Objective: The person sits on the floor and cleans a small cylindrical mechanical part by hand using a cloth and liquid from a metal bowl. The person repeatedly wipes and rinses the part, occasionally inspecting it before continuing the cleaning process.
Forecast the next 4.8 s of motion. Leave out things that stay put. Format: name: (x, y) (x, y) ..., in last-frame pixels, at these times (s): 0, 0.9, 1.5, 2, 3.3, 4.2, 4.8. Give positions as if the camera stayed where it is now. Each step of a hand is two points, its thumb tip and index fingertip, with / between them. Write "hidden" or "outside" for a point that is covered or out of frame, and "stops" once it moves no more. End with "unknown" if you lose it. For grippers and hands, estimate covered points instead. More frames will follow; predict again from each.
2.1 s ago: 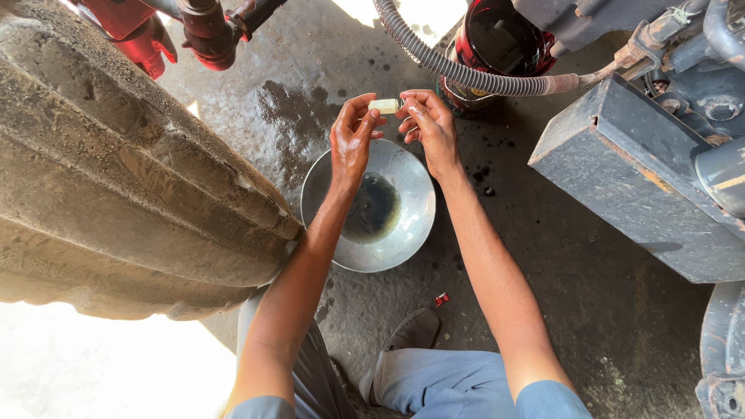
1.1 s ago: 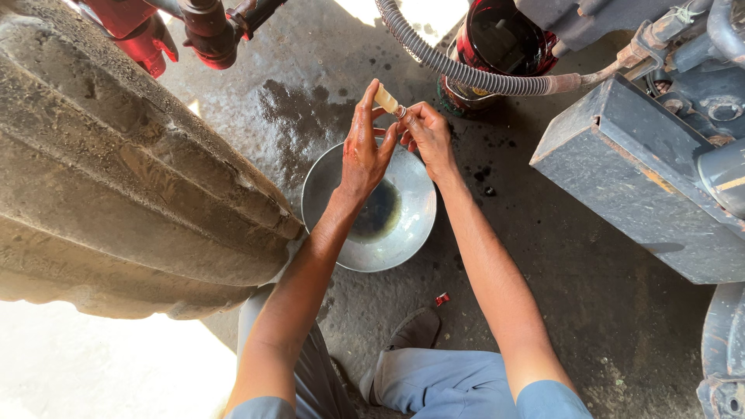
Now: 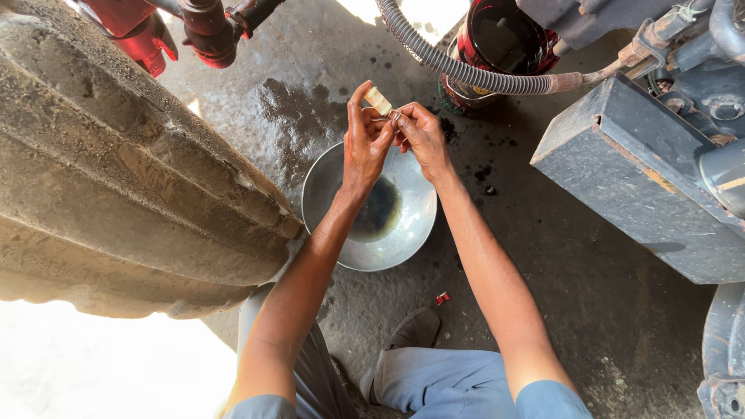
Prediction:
small cream cylindrical plastic filter: (377, 101) (357, 108) (370, 112) (385, 112) (387, 104) stops
left hand: (393, 121)/(367, 84) (368, 114)/(347, 97) (390, 126)/(360, 98) (392, 118)/(385, 105) (393, 120)/(384, 88) (390, 119)/(385, 92) (389, 114)/(385, 94)
right hand: (396, 115)/(393, 121) (403, 108)/(403, 96) (398, 108)/(398, 95) (405, 109)/(396, 104) stops

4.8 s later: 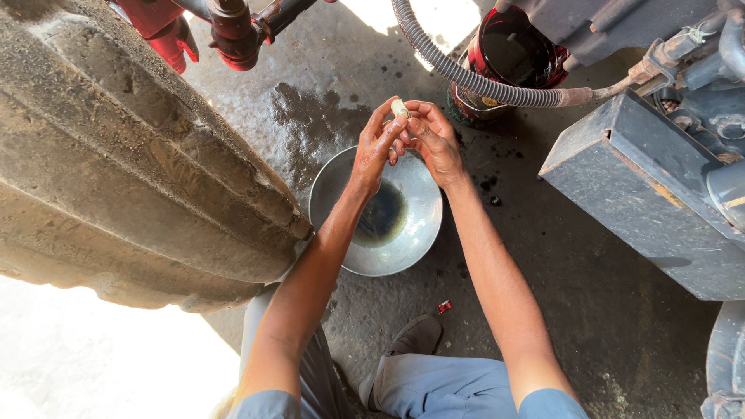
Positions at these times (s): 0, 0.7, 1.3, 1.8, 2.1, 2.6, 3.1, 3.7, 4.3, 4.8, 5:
small cream cylindrical plastic filter: (398, 108) (402, 120) (373, 105) (368, 103) (361, 101) (379, 107) (381, 113) (386, 118) stops
left hand: (402, 119)/(398, 99) (404, 122)/(403, 117) (368, 112)/(376, 103) (361, 111)/(369, 97) (356, 109)/(360, 96) (377, 109)/(377, 103) (388, 112)/(379, 109) (394, 117)/(385, 114) stops
right hand: (415, 120)/(406, 106) (415, 121)/(405, 114) (407, 127)/(381, 145) (392, 161)/(366, 182) (389, 178)/(380, 197) (415, 162)/(404, 160) (418, 154)/(411, 153) (424, 150)/(416, 149) (429, 151)/(417, 151) (427, 151)/(416, 151) (419, 154)/(413, 154)

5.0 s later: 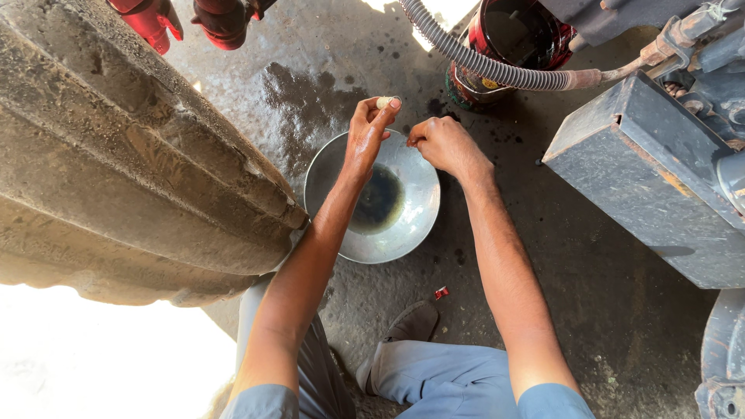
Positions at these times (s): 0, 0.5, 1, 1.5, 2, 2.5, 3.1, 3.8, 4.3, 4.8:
small cream cylindrical plastic filter: (385, 104) (387, 103) (386, 104) (385, 104) (386, 106) (388, 112) (400, 109) (399, 109) (406, 108) (406, 109)
left hand: (393, 103)/(384, 101) (395, 102)/(386, 101) (394, 104)/(385, 102) (394, 103)/(384, 102) (395, 106)/(384, 104) (405, 131)/(382, 98) (387, 111)/(387, 104) (383, 107)/(384, 106) (396, 111)/(399, 105) (398, 111)/(400, 110)
right hand: (416, 142)/(410, 142) (418, 136)/(415, 134) (415, 145)/(414, 142) (402, 178)/(399, 171) (401, 190)/(399, 163) (407, 116)/(398, 116) (410, 116)/(410, 105) (406, 118)/(412, 103) (412, 113)/(410, 94) (414, 114)/(406, 94)

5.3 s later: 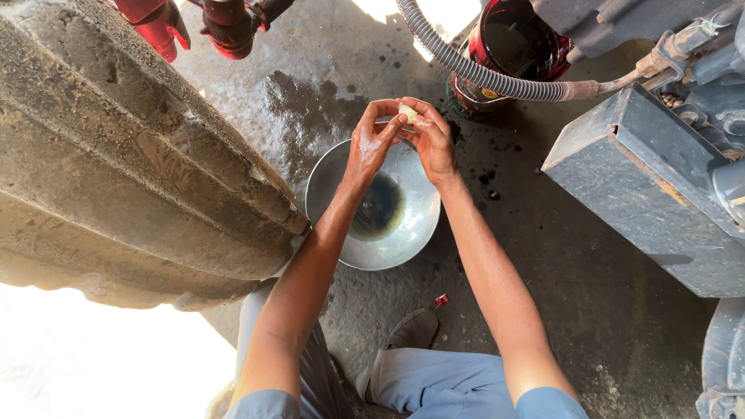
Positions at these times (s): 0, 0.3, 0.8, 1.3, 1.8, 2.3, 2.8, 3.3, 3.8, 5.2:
left hand: (401, 117)/(397, 108) (398, 117)/(395, 106) (393, 116)/(386, 104) (394, 119)/(390, 96) (397, 124)/(392, 97) (400, 120)/(391, 94) (385, 113)/(386, 99) (385, 110)/(384, 94) (387, 108)/(384, 97) (392, 109)/(394, 107)
right hand: (420, 119)/(405, 102) (414, 120)/(398, 103) (405, 121)/(396, 107) (407, 122)/(402, 106) (409, 123)/(406, 114) (416, 115)/(412, 108) (419, 109)/(416, 97) (421, 108)/(419, 96) (421, 108)/(420, 97) (430, 101)/(425, 102)

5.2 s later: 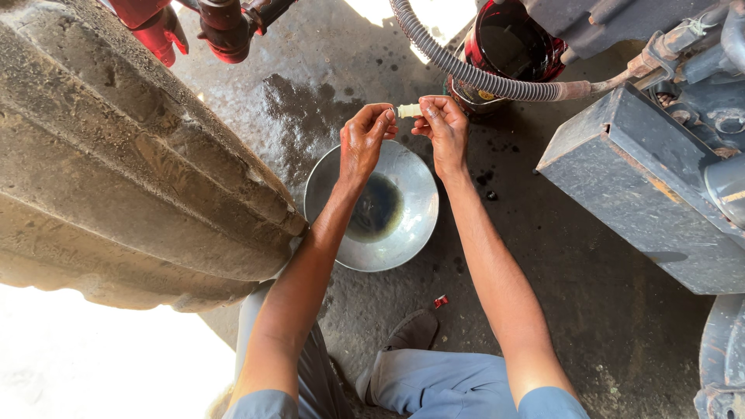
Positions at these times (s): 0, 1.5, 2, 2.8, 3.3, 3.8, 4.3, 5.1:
right hand: (427, 103)/(421, 103) (418, 109)/(413, 105) (412, 115)/(411, 100) (415, 114)/(414, 105) (416, 116)/(412, 100) (416, 117)/(413, 102) (415, 116)/(414, 104) (414, 114)/(410, 114)

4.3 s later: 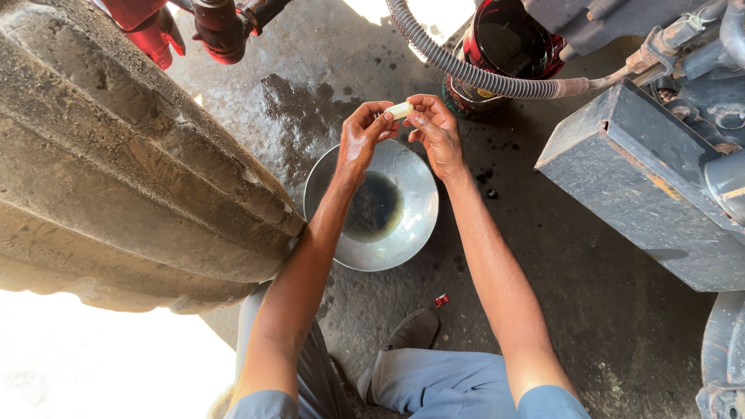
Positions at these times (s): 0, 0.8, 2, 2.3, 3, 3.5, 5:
left hand: (389, 112)/(392, 105) (392, 119)/(395, 109) (371, 104)/(379, 108) (382, 106)/(385, 105) (391, 111)/(389, 100) (396, 116)/(395, 103) (399, 119)/(398, 105)
right hand: (413, 114)/(411, 102) (411, 112)/(407, 112) (422, 105)/(417, 105) (422, 106)/(416, 105) (422, 106)/(413, 111) (425, 107)/(418, 115) (420, 108)/(415, 118)

